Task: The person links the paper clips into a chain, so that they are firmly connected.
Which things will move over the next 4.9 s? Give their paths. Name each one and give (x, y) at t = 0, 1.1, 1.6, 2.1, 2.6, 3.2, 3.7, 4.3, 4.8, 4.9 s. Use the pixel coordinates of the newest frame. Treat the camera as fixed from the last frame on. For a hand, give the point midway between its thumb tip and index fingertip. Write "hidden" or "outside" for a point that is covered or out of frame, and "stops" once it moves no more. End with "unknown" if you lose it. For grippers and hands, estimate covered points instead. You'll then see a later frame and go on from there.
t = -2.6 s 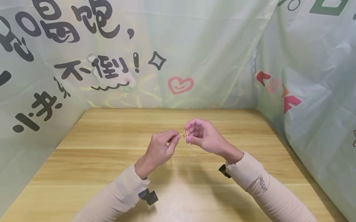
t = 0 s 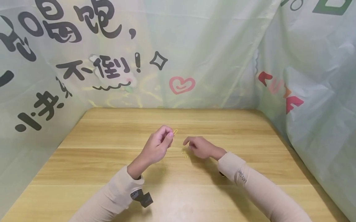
yellow paper clip chain: (171, 142) (168, 146) (168, 147) (168, 147) (168, 147) (178, 139) (179, 138) stops
yellow paper clip: (185, 149) (192, 131) (196, 125) (197, 127) (200, 125) (189, 132) (187, 135) stops
left hand: (176, 136) (177, 138) (177, 137) (177, 137) (177, 138) (182, 138) stops
right hand: (190, 146) (198, 130) (201, 125) (200, 127) (203, 120) (193, 130) (190, 132) stops

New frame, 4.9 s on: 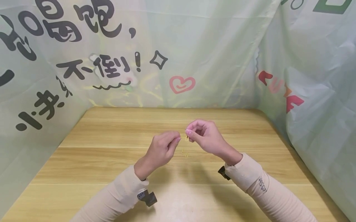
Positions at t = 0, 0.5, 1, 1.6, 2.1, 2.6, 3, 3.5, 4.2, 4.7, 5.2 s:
yellow paper clip chain: (180, 137) (180, 138) (178, 139) (178, 138) (179, 136) (177, 138) (176, 145) (168, 154) (166, 157) stops
yellow paper clip: (186, 137) (185, 139) (184, 139) (182, 138) (184, 135) (188, 132) (179, 131) (173, 130) (175, 131) stops
yellow paper clip: (187, 155) (187, 155) (187, 155) (187, 155) (187, 155) (187, 155) (187, 155) (187, 155) (185, 155) (186, 137) (186, 130)
left hand: (182, 139) (181, 140) (179, 138) (177, 137) (179, 137) (186, 136) (180, 136) (176, 134) (175, 136) (175, 136) (177, 134)
right hand: (189, 133) (187, 135) (186, 134) (185, 134) (186, 137) (192, 129) (189, 129) (189, 157) (191, 159) (188, 140) (190, 130)

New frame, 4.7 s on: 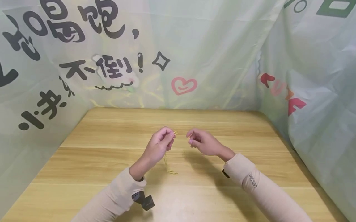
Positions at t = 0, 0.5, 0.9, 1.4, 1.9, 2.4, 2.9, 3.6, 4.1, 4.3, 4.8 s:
yellow paper clip chain: (166, 158) (167, 158) (169, 159) (168, 160) (168, 161) (167, 162) (167, 162) (171, 143) (171, 142) stops
yellow paper clip: (189, 139) (189, 131) (192, 130) (201, 126) (198, 128) (195, 127) (193, 123) (189, 132) (188, 134) (187, 137) (187, 138)
right hand: (190, 141) (192, 132) (195, 131) (204, 133) (205, 134) (191, 128) (193, 125) (193, 129) (192, 132) (191, 134) (189, 136)

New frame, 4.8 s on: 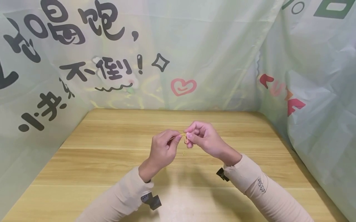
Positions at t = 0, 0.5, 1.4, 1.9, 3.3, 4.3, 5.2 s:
yellow paper clip chain: (172, 141) (171, 145) (172, 154) (168, 159) (169, 161) (172, 141) (179, 135)
yellow paper clip: (185, 138) (188, 133) (179, 132) (179, 130) (183, 133) hidden hidden
yellow paper clip: (184, 155) (184, 155) (184, 155) (184, 152) (189, 133) (188, 137) (196, 130)
right hand: (188, 136) (191, 130) (187, 155) (189, 151) (193, 132) (190, 135) (203, 127)

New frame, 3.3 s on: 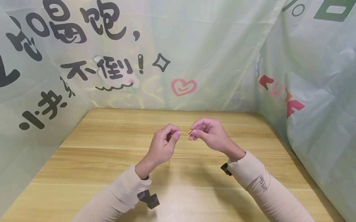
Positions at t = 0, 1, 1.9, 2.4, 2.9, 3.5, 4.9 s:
yellow paper clip chain: (169, 160) (172, 141) (179, 135) (186, 131) (195, 128) (194, 125) (189, 153)
yellow paper clip: (190, 132) (189, 137) (197, 130) (220, 122) (233, 120) (239, 118) hidden
left hand: (183, 134) (184, 136) (182, 137) (165, 142) (157, 141) (151, 132) (179, 139)
right hand: (194, 132) (191, 135) (204, 127) (228, 120) (240, 118) (245, 117) (202, 132)

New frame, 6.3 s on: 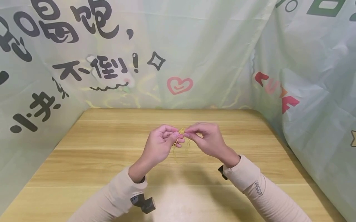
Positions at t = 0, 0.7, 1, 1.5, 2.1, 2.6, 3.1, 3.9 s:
yellow paper clip chain: (181, 147) (183, 145) (183, 146) (184, 147) (185, 146) (186, 145) (186, 142) (185, 158)
left hand: (181, 134) (184, 133) (185, 134) (184, 136) (185, 138) (184, 139) (184, 141) (182, 152)
right hand: (188, 135) (190, 134) (190, 134) (191, 135) (190, 137) (192, 133) (194, 136) (193, 150)

